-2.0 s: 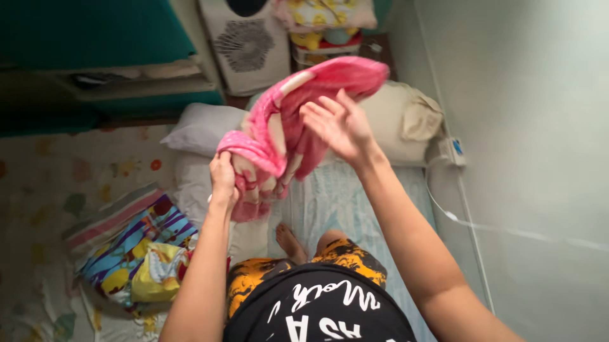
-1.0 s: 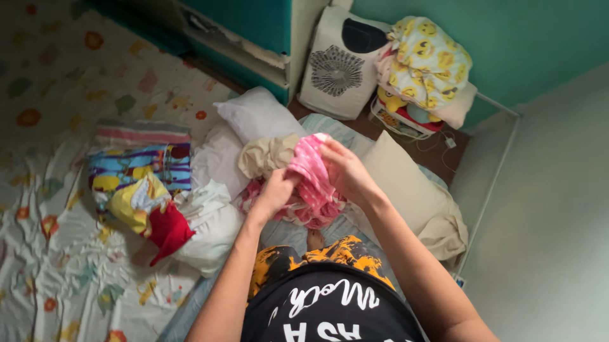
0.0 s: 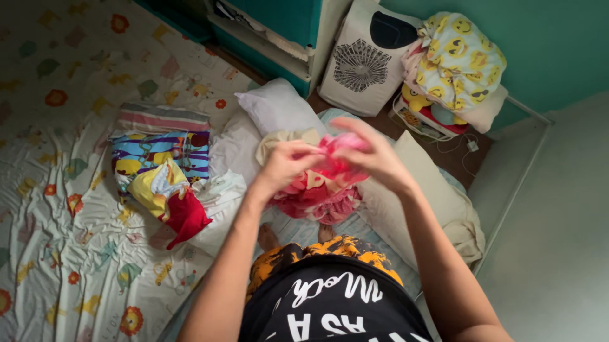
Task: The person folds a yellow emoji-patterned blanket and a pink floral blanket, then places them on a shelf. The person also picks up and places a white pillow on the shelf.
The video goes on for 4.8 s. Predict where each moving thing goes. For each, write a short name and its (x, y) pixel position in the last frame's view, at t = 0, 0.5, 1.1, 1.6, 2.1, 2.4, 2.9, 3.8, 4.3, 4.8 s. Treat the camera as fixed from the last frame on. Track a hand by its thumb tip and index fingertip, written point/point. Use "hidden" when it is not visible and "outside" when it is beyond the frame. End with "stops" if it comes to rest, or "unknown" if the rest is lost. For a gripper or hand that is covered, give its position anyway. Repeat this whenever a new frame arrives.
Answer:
pink floral blanket: (322, 179) (373, 153) (340, 165) (388, 148) (362, 128) (398, 108) (326, 142) (325, 137) (290, 118) (285, 184)
left hand: (320, 154)/(325, 149) (287, 180)/(288, 172) (331, 155)/(331, 139) (268, 167)/(274, 145) (330, 177)/(314, 101) (344, 182)/(349, 168) (336, 112)/(341, 114) (217, 116)/(230, 102) (163, 85)/(190, 73) (305, 147)/(304, 122)
right hand: (344, 153)/(339, 141) (514, 70)/(498, 76) (370, 147)/(359, 134) (471, 108)/(459, 100) (377, 116)/(358, 104) (446, 34)/(410, 24) (338, 176)/(341, 157) (460, 72)/(447, 75) (395, 90)/(397, 71) (290, 130)/(279, 119)

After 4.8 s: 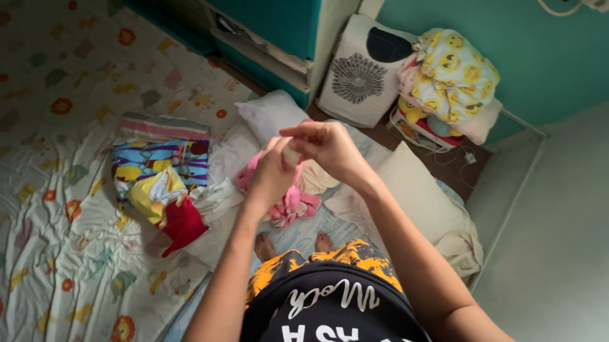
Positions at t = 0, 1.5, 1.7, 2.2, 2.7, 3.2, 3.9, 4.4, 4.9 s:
pink floral blanket: (284, 195) (307, 134) (328, 109) (298, 181) (360, 110) (298, 189) (306, 166) (291, 181) (294, 174)
left hand: (304, 158)/(303, 133) (302, 167)/(297, 160) (305, 182)/(302, 175) (307, 130)/(314, 119) (282, 213)/(278, 213) (324, 152)/(324, 148) (244, 176)/(245, 186) (281, 159)/(296, 162) (251, 143)/(258, 145)
right hand: (289, 142)/(279, 131) (330, 77)/(310, 78) (417, 21)/(379, 11) (312, 163)/(302, 155) (480, 9)/(456, 5) (317, 168)/(307, 162) (360, 105)/(360, 82) (293, 175)/(289, 154) (337, 170)/(334, 171)

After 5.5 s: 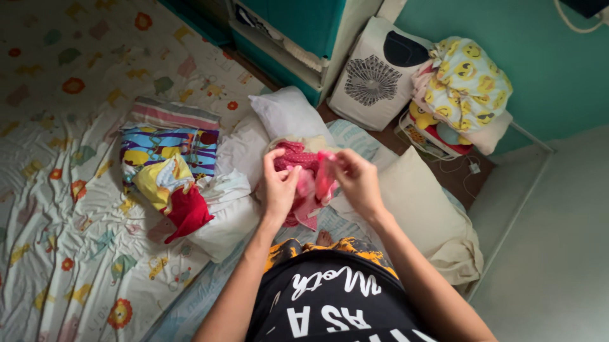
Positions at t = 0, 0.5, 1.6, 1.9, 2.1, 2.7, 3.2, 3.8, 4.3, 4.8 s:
pink floral blanket: (303, 181) (301, 181) (355, 180) (372, 171) (384, 177) (315, 192) (313, 195) (286, 181) (249, 183) (263, 190)
left hand: (296, 165)/(286, 152) (303, 173)/(312, 163) (321, 165)/(324, 147) (247, 128)/(236, 120) (187, 159)/(185, 160) (291, 180)/(286, 164) (321, 154)/(314, 150) (287, 134)/(292, 141) (221, 135)/(231, 140) (251, 143)/(259, 150)
right hand: (331, 163)/(330, 160) (318, 192)/(319, 164) (483, 123)/(460, 145) outside/(579, 129) outside (362, 158)/(358, 152) (330, 166)/(331, 160) (301, 200)/(297, 191) (278, 204)/(266, 193) (283, 202)/(278, 190)

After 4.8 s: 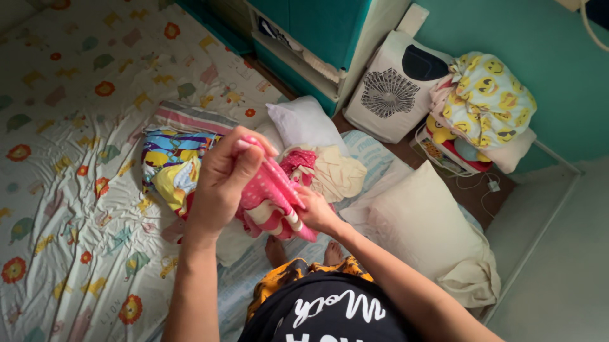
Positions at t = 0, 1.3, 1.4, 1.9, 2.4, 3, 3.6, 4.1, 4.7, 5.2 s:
pink floral blanket: (269, 198) (272, 181) (263, 169) (259, 174) (264, 169) (276, 174) (280, 176) (304, 192) (305, 197) (262, 172)
left hand: (258, 150)/(265, 157) (265, 145)/(267, 141) (242, 132)/(236, 144) (228, 117)/(231, 132) (226, 109)/(220, 122) (263, 128)/(248, 141) (193, 131)/(193, 142) (312, 186)/(323, 172) (307, 165)/(315, 168) (197, 123)/(207, 129)
right hand: (290, 212)/(285, 199) (300, 191)/(297, 186) (305, 183)/(302, 175) (329, 213)/(317, 203) (307, 219)/(296, 216) (294, 207)/(297, 182) (369, 168)/(368, 162) (317, 204)/(313, 195) (319, 213)/(313, 201) (316, 206)/(314, 203)

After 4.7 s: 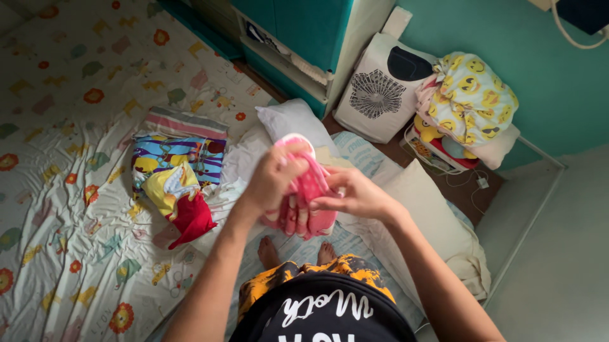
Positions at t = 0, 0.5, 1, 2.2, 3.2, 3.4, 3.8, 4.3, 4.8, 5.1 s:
pink floral blanket: (303, 192) (260, 167) (282, 165) (268, 160) (281, 185) (292, 193) (308, 204) (308, 203) (296, 201) (289, 198)
left hand: (305, 160)/(313, 163) (192, 117)/(202, 123) (237, 125)/(239, 134) (207, 86)/(220, 89) (217, 149)/(205, 137) (302, 189)/(304, 166) (316, 186)/(315, 174) (316, 191)/(314, 188) (293, 181)/(290, 182) (280, 177)/(279, 179)
right hand: (317, 208)/(311, 196) (314, 201)/(312, 198) (352, 153)/(361, 148) (346, 213)/(338, 206) (351, 184)/(355, 187) (310, 195)/(320, 201) (320, 181)/(308, 187) (320, 184)/(319, 195) (325, 183)/(315, 184) (322, 186)/(301, 189)

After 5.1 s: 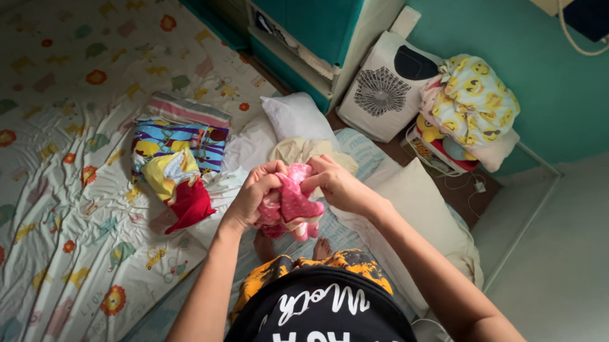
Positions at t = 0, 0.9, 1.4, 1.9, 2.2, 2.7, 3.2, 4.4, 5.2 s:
pink floral blanket: (290, 201) (270, 204) (287, 200) (302, 200) (313, 197) (290, 208) (284, 211) (386, 179) (295, 187)
left hand: (282, 180)/(281, 182) (259, 177)/(257, 180) (263, 171)/(259, 172) (221, 231)/(214, 226) (265, 207)/(257, 190) (295, 191)/(300, 194) (291, 202)/(305, 184) (275, 180)/(271, 173) (314, 191)/(306, 149)
right hand: (324, 190)/(303, 193) (280, 229)/(275, 211) (321, 172)/(320, 171) (394, 163)/(392, 157) (368, 166)/(380, 161) (302, 213)/(305, 193) (306, 210)/(305, 182) (608, 119)/outside (344, 177)/(332, 158)

